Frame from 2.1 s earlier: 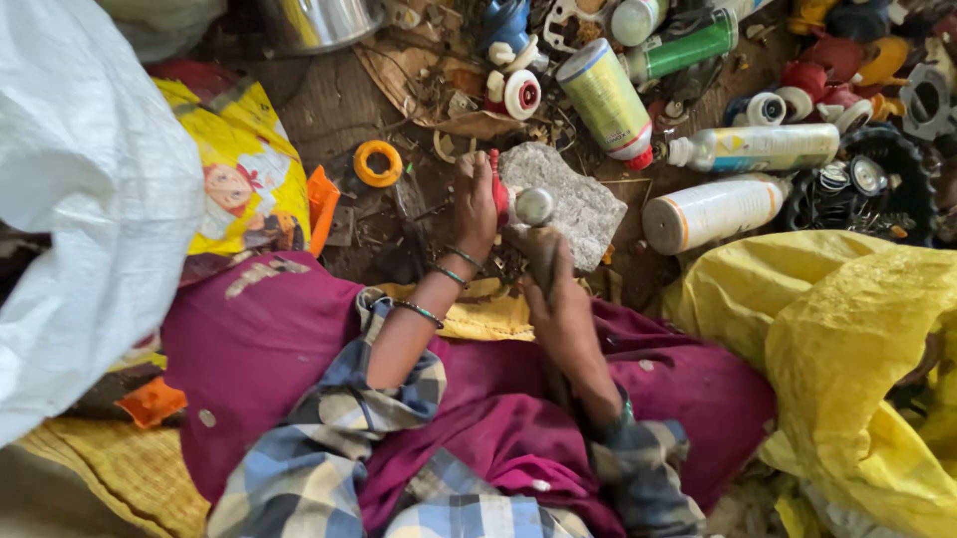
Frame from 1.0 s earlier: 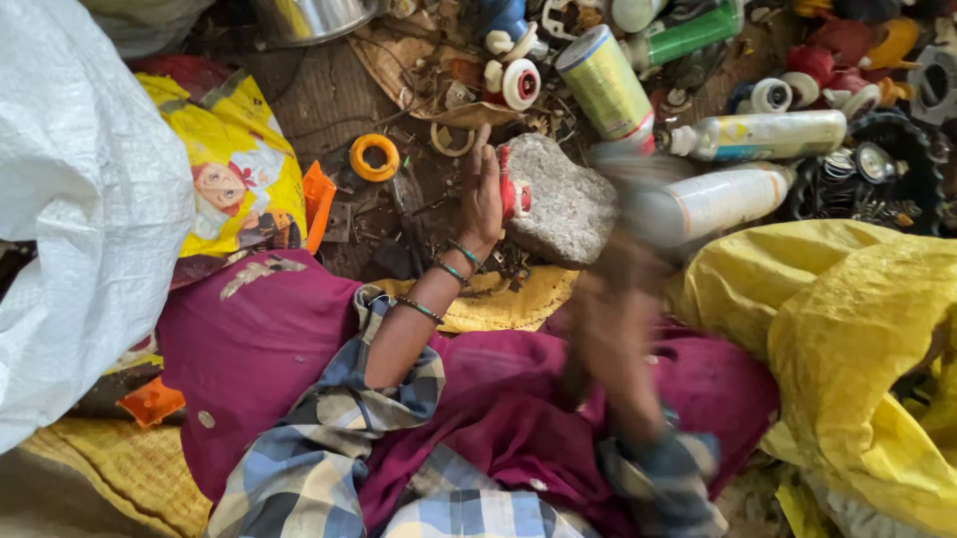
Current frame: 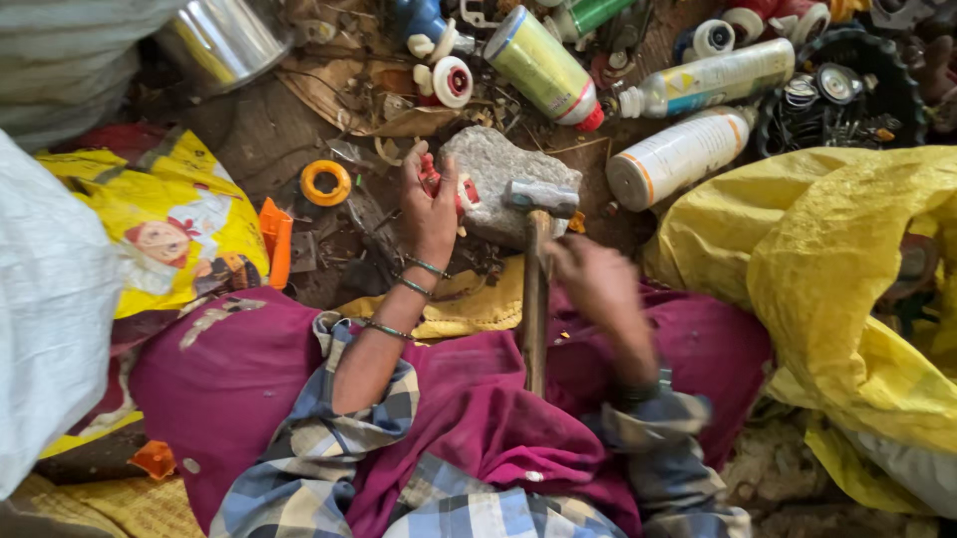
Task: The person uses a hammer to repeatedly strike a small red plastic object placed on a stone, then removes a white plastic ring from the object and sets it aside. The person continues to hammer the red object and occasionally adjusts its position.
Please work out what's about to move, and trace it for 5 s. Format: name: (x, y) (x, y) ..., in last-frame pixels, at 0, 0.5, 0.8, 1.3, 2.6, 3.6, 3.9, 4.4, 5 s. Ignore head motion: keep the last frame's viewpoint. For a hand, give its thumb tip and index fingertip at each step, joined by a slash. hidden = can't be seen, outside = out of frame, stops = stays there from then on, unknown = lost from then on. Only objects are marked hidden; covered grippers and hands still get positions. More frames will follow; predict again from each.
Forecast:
red plastic object with white ring: (449, 187) (455, 185) (479, 196) (491, 209) (498, 212) (496, 206) (451, 180) (465, 187) (506, 208)
small orange plastic cap: (576, 223) (579, 214) (582, 209) (587, 198) hidden hidden (545, 241) hidden hidden
left hand: (450, 160)/(427, 146) (452, 158)/(438, 141) (479, 164)/(475, 144) (510, 192)/(505, 165) (523, 200)/(515, 187) (511, 193)/(507, 177) (425, 140)/(423, 142) (445, 143)/(447, 145) (496, 177)/(504, 176)
right hand: (556, 251)/(566, 248) (584, 215)/(586, 203) (580, 213)/(587, 208) (611, 183)/(585, 170) (524, 214)/(512, 215) (523, 229)/(517, 221) (540, 217)/(526, 215) (401, 97)/(328, 6) (521, 255)/(537, 199)

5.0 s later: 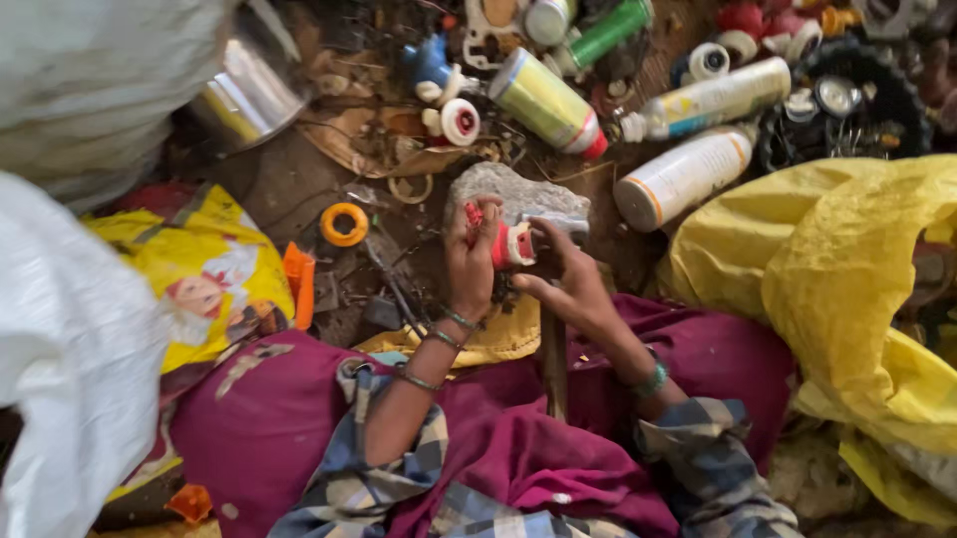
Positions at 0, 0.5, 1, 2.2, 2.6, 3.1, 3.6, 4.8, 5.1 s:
hammer with wooden handle: (553, 317) (553, 317) (553, 317) (553, 317) (553, 317) (553, 317) (545, 311) (495, 325) (616, 333)
red plastic object with white ring: (501, 239) (502, 253) (502, 248) (491, 242) (451, 228) (452, 228) (457, 233) stops
left hand: (489, 210)/(496, 207) (503, 219)/(503, 213) (509, 216)/(502, 214) (493, 212)/(488, 208) (439, 189)/(442, 193) (416, 191)/(439, 187) (423, 192)/(438, 182) (442, 193)/(437, 182) (434, 194)/(447, 196)
right hand: (519, 284)/(530, 227) (517, 276)/(526, 228) (517, 279)/(520, 231) (519, 277)/(528, 226) (560, 245)/(566, 221) (570, 277)/(588, 255) (568, 278)/(546, 280) (510, 305)/(523, 249) (608, 305)/(636, 285)

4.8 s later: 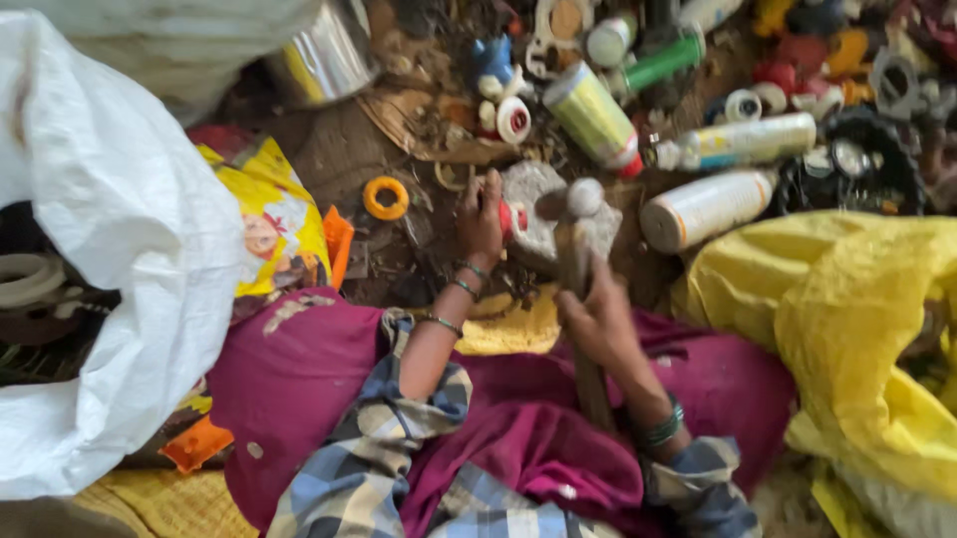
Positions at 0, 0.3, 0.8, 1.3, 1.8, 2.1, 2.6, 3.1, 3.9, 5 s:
hammer with wooden handle: (576, 269) (741, 241) (683, 241) (614, 266) (568, 263) (737, 240) (626, 259) (580, 268) (590, 293) (606, 295)
red plastic object with white ring: (505, 217) (504, 219) (510, 215) (513, 213) (509, 208) (509, 208) (512, 204) (514, 203) (503, 205) (549, 232)
left hand: (492, 175)/(485, 167) (486, 175)/(493, 180) (496, 180)/(501, 179) (494, 180)/(490, 166) (494, 181)/(484, 163) (487, 177)/(481, 162) (493, 178)/(479, 160) (495, 176)/(484, 159) (513, 175)/(476, 156) (567, 206)/(564, 188)
right hand: (553, 282)/(573, 230) (665, 278)/(694, 262) (641, 274)/(658, 246) (589, 272)/(601, 239) (565, 278)/(567, 248) (695, 286)/(710, 244) (604, 271)/(605, 242) (563, 273)/(563, 256) (580, 269)/(582, 282) (572, 240)/(562, 229)

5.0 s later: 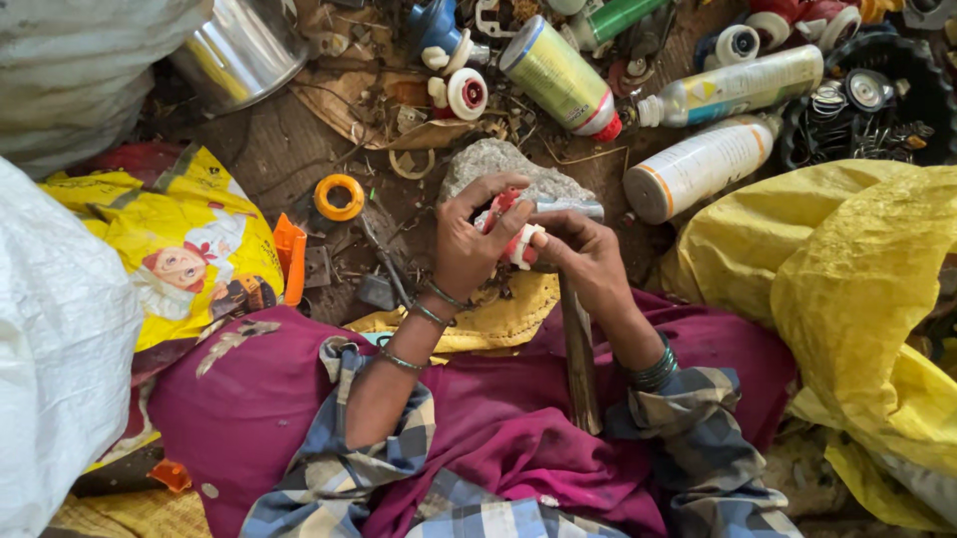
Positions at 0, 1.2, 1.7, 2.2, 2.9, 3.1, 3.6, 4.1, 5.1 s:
red plastic object with white ring: (511, 232) (507, 231) (509, 233) (509, 228) (518, 245) (521, 252) (515, 253) (511, 247) (487, 207)
left hand: (526, 205)/(522, 183) (512, 195)/(510, 192) (515, 194)/(514, 192) (520, 202)/(519, 183) (550, 265)/(556, 210) (547, 276)/(563, 221) (552, 264)/(559, 225) (542, 246)/(553, 218) (484, 170)/(484, 165)
right hand: (540, 238)/(530, 224) (517, 260)/(528, 220) (523, 255)/(527, 223) (532, 239)/(533, 222) (540, 250)/(507, 289) (549, 256)/(493, 304) (527, 272)/(495, 304) (521, 266)/(492, 301) (538, 229)/(500, 257)

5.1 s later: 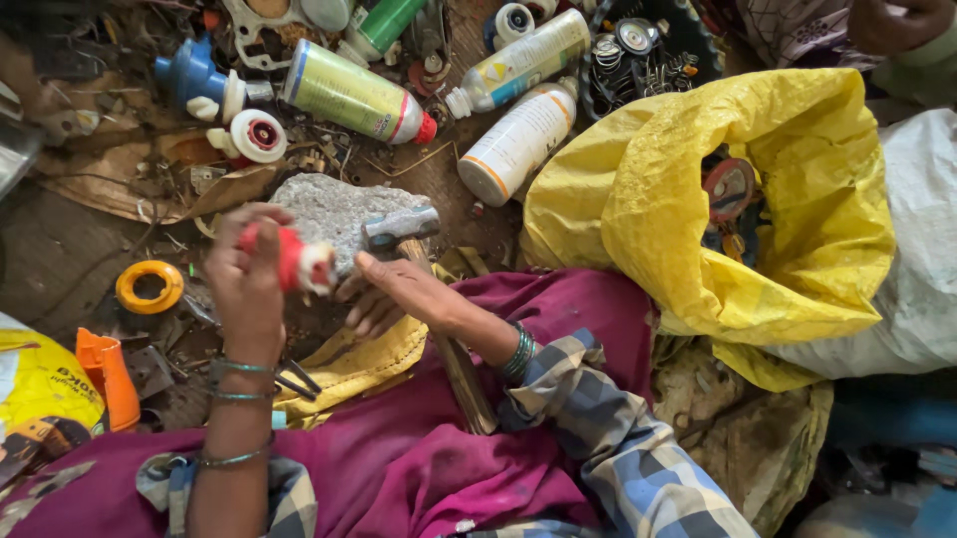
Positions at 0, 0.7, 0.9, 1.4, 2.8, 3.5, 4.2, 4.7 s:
hammer with wooden handle: (428, 291) (428, 291) (431, 310) (413, 320) (380, 272) (454, 272) (458, 254) (401, 274)
red plastic object with white ring: (293, 260) (280, 276) (285, 276) (286, 267) (290, 258) (302, 260) (304, 257) (314, 261)
left hand: (268, 225)/(276, 216) (211, 235)/(234, 222) (225, 235)/(251, 226) (219, 252)/(232, 216) (232, 250)/(220, 223) (232, 246)/(219, 220) (232, 244)/(221, 219) (241, 254)/(230, 232)
right hand: (363, 262)/(342, 300) (438, 293)/(444, 257) (434, 293)/(421, 290) (400, 344)/(399, 302) (375, 309)/(383, 267) (429, 313)/(440, 256) (446, 295)/(443, 254) (382, 283)/(390, 263)

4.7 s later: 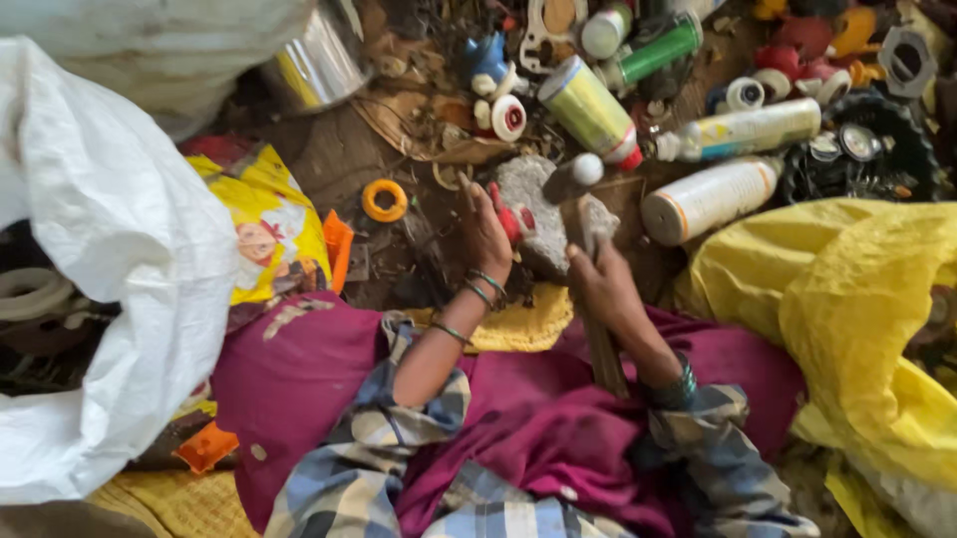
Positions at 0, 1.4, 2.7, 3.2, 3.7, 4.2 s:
hammer with wooden handle: (589, 251) (617, 251) (613, 250) (621, 254) (637, 257) (618, 268)
red plastic object with white ring: (508, 218) (509, 205) (527, 226) (517, 196) (507, 187) (505, 188)
left hand: (466, 189)/(455, 172) (489, 172)/(496, 169) (544, 191)/(518, 206) (494, 162)/(499, 194) (521, 182)/(508, 183) (515, 181)/(506, 180)
right hand: (570, 253)/(577, 241) (594, 249)/(598, 241) (588, 249)/(597, 243) (594, 249)/(603, 240) (627, 237)/(617, 238) (620, 243)/(606, 258)

